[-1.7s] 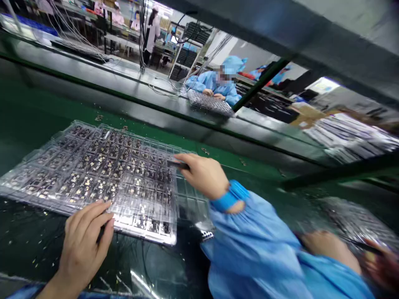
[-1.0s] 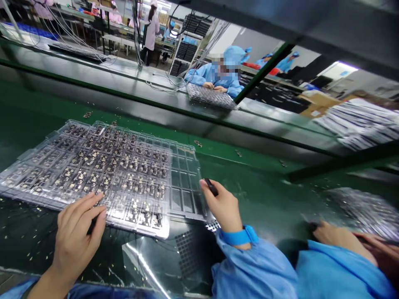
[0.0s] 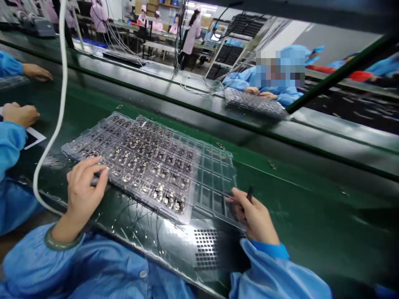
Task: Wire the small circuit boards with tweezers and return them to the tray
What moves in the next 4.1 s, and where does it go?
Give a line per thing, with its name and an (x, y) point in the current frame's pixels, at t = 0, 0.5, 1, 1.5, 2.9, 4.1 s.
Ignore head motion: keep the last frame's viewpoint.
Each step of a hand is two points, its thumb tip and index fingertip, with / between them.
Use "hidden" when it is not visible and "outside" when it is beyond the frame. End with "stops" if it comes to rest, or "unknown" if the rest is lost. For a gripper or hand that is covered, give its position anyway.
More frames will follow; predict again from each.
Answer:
black tweezers: (249, 195) (249, 195) (255, 196) (325, 240) (212, 260) (236, 273)
small circuit board with wire: hidden hidden (91, 153) (104, 166) (180, 236) (187, 281)
left hand: (106, 171)/(106, 168) (95, 154)/(97, 151) (96, 156)/(95, 153) (106, 173)/(108, 164) (172, 227)/(170, 233) (181, 264)/(178, 274)
right hand: (231, 188)/(231, 195) (232, 188)/(231, 193) (240, 187)/(246, 187) (292, 209)/(288, 206) (187, 237)/(187, 240) (213, 258)/(215, 259)

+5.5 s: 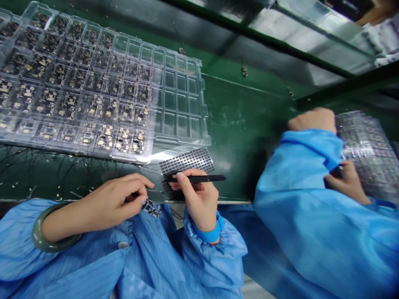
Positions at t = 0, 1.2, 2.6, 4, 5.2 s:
black tweezers: (197, 179) (202, 178) (181, 184) (167, 228) (154, 220)
small circuit board with wire: (152, 208) (150, 201) (143, 193) (141, 197) (128, 208)
left hand: (143, 198)/(145, 205) (141, 191)/(142, 197) (137, 186)/(136, 190) (131, 191)/(136, 194) (111, 202)/(116, 205)
right hand: (178, 173)/(180, 174) (184, 171)/(185, 172) (160, 176)/(163, 176) (147, 203)/(139, 200) (135, 217)/(128, 205)

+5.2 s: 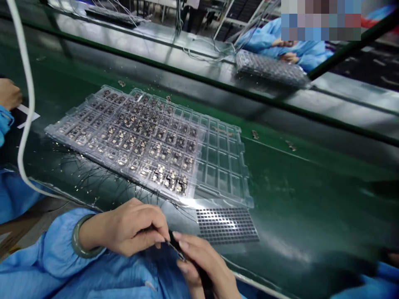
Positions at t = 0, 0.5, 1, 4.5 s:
black tweezers: (201, 272) (164, 161) (186, 119) (221, 233)
small circuit board with wire: (175, 248) (160, 148) hidden hidden
left hand: (163, 236)/(164, 240) (124, 178)/(125, 162) (130, 169)/(132, 158) (121, 169)/(119, 137)
right hand: (181, 261)/(176, 245) (175, 155)/(162, 144) (191, 113)/(184, 107) (198, 218)/(190, 210)

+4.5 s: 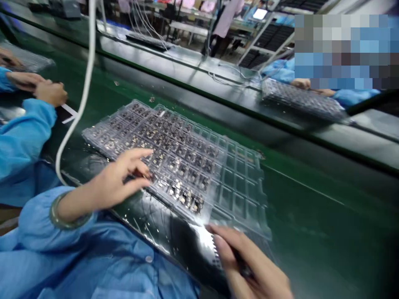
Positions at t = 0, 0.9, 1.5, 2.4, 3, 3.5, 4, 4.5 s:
black tweezers: (240, 264) (243, 267) (223, 258) (279, 298) (260, 289) (260, 287) (259, 283) (271, 295)
small circuit board with wire: (148, 176) (202, 235) (200, 237) (201, 252) (196, 273) stops
clear sheet of black adhesive pads: (219, 251) (219, 251) (219, 251) (219, 251) (219, 251) (219, 251) (219, 251) (249, 254)
left hand: (145, 178)/(149, 150) (190, 229)/(191, 229) (189, 228)/(187, 231) (186, 236)/(183, 243) (188, 257)/(185, 266) (188, 255)/(184, 264) (188, 254)/(186, 263) (187, 253)/(186, 261)
right hand: (215, 243)/(208, 232) (215, 237)/(208, 237) (199, 238)/(195, 238) (257, 275)/(237, 262) (234, 264)/(235, 269) (233, 262)/(235, 268) (233, 259)/(235, 265) (254, 271)/(252, 274)

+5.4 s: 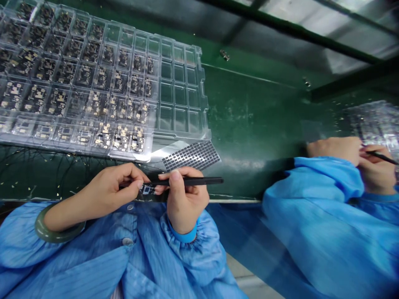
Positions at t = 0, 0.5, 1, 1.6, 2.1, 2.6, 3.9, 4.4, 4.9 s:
black tweezers: (187, 181) (188, 186) (204, 200) (202, 185) (188, 179) (186, 181) (172, 212) (156, 250) (140, 245)
small circuit board with wire: (149, 189) (148, 190) (154, 192) (153, 187) (151, 188) (150, 187) (142, 193) (132, 200) (111, 210)
left hand: (142, 181)/(142, 185) (141, 181)/(140, 187) (143, 184)/(143, 188) (141, 178)/(140, 184) (141, 179)/(141, 184) (140, 179)/(140, 184) (131, 187)/(128, 193) (117, 196)/(129, 202) (101, 203)/(110, 208)
right hand: (174, 168)/(174, 172) (168, 174)/(171, 174) (192, 183)/(184, 184) (205, 178)/(195, 171) (174, 170)/(180, 169) (168, 172)/(173, 170) (150, 197)/(146, 200) (145, 211)/(131, 204) (121, 221)/(109, 216)

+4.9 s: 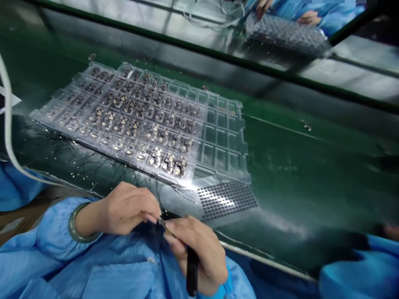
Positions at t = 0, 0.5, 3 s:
black tweezers: (191, 266) (178, 222) (278, 184)
small circuit board with wire: (163, 224) (143, 204) hidden
left hand: (155, 215)/(160, 222) (133, 207)/(141, 194) (65, 100)/(70, 99)
right hand: (170, 237)/(165, 229) (159, 195)/(153, 196) (265, 172)/(249, 169)

